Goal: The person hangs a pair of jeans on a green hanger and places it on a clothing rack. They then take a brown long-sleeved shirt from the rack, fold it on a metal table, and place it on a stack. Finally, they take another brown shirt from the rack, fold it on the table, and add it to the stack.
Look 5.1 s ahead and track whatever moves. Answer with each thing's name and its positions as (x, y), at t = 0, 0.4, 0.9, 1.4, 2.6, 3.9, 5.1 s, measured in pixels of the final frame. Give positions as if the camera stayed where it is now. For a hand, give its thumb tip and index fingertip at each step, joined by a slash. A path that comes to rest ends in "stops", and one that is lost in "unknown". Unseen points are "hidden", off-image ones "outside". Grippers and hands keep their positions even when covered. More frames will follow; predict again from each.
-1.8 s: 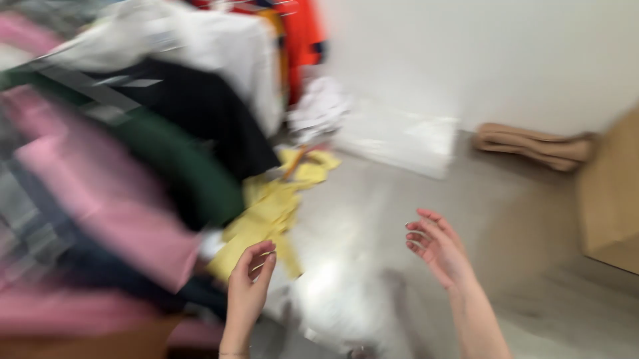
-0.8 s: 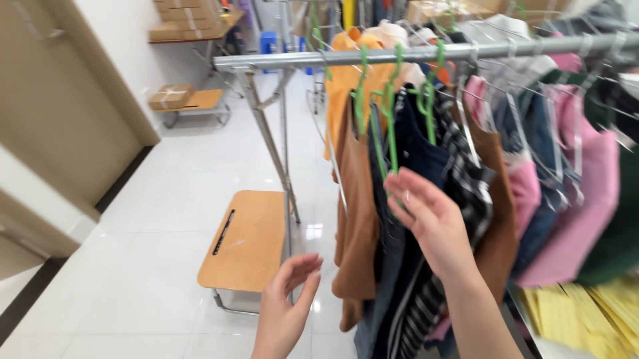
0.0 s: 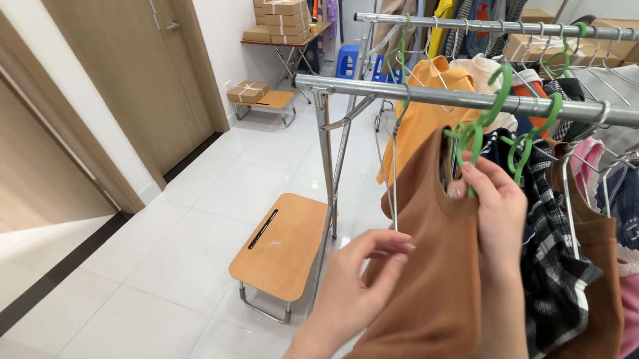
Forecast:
brown T-shirt: (434, 269) (419, 358) outside outside (333, 349) outside outside
green plastic hanger: (469, 150) (434, 268) (414, 326) (399, 349) (448, 195) (413, 244) hidden
left hand: (399, 258)/(409, 245) outside/(433, 357) outside outside (350, 300)/(334, 322) outside outside
right hand: (462, 165)/(459, 157) (432, 283)/(437, 289) (412, 326)/(419, 330) (386, 316)/(385, 327) (446, 156)/(446, 159) outside unknown

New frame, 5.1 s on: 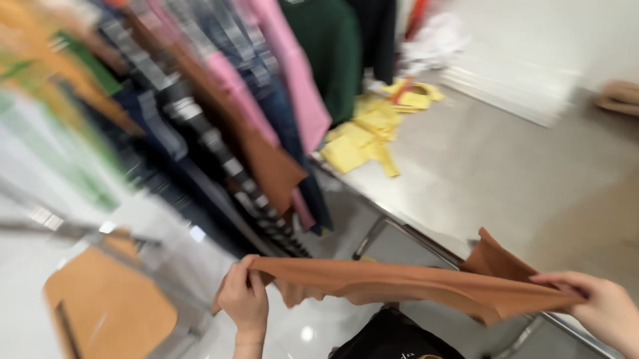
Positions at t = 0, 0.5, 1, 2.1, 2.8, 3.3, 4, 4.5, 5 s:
brown T-shirt: (399, 282) (564, 284) (567, 210) (515, 216) (521, 230) (521, 230) (521, 219) (527, 210) (539, 209)
left hand: (245, 268)/(254, 257) (420, 121)/(422, 120) (503, 33)/(493, 30) (429, 177)/(419, 160) (386, 193)/(377, 198) (393, 186)/(383, 191) (422, 119)/(415, 119) (439, 94)/(428, 97) (476, 140)/(479, 140)

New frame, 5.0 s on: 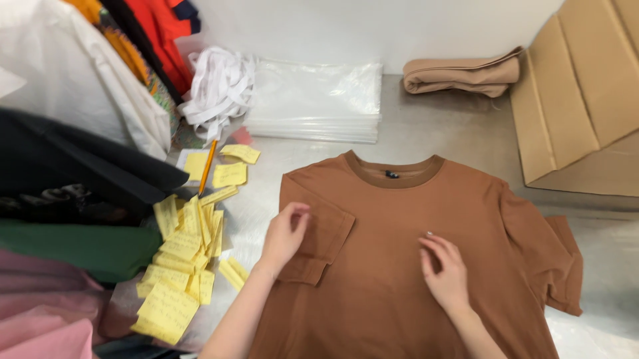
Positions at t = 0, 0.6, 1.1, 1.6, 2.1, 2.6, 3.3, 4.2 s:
brown T-shirt: (399, 264) (406, 268) (411, 272) (398, 271) (393, 254) (396, 252) (393, 286) (397, 301)
left hand: (305, 217)/(309, 211) (315, 248)/(305, 222) (313, 247)/(304, 222) (313, 248)/(304, 222) (292, 193)/(273, 189) (275, 184)/(277, 180) (295, 237)/(296, 223) (291, 255)/(292, 236)
right hand: (425, 252)/(420, 242) (547, 250)/(550, 262) (594, 272)/(603, 280) (462, 276)/(459, 255) (505, 203)/(520, 198) (536, 210)/(538, 199) (490, 252)/(491, 241) (498, 273)/(488, 257)

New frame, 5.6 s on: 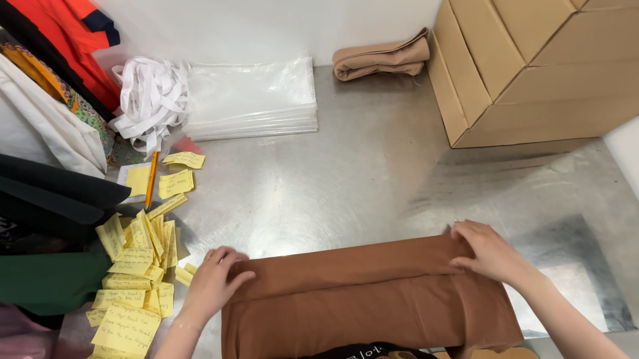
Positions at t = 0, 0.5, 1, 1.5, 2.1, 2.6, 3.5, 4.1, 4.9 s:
brown T-shirt: (364, 297) (367, 286) (369, 288) (363, 277) (376, 281) (378, 293) (471, 286) (423, 245) (390, 77)
left hand: (252, 274)/(245, 262) (251, 260)/(252, 249) (267, 286)/(258, 258) (269, 305)/(252, 303) (267, 322)/(269, 300) (270, 310)/(250, 302) (455, 264)/(459, 258) (379, 260)/(357, 251) (343, 102)/(337, 89)
right hand: (453, 265)/(460, 247) (480, 225)/(459, 217) (464, 253)/(455, 237) (472, 282)/(474, 260) (484, 281)/(478, 269) (369, 299)/(368, 279) (431, 300)/(408, 293) (454, 241)/(452, 251) (410, 73)/(422, 97)

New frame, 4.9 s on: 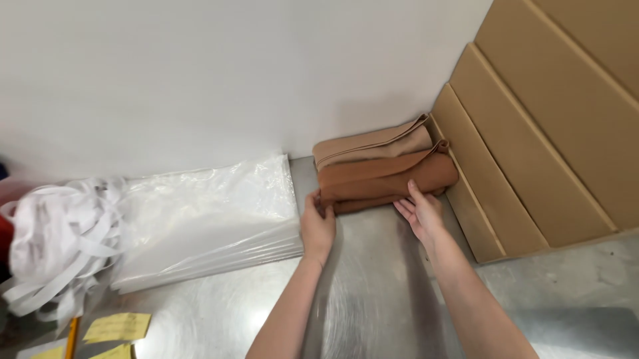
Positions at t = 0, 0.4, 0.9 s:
left hand: (329, 206)/(319, 189) (345, 256)/(332, 235) outside
right hand: (408, 175)/(421, 190) (417, 239)/(412, 235) (435, 342)/(422, 334)

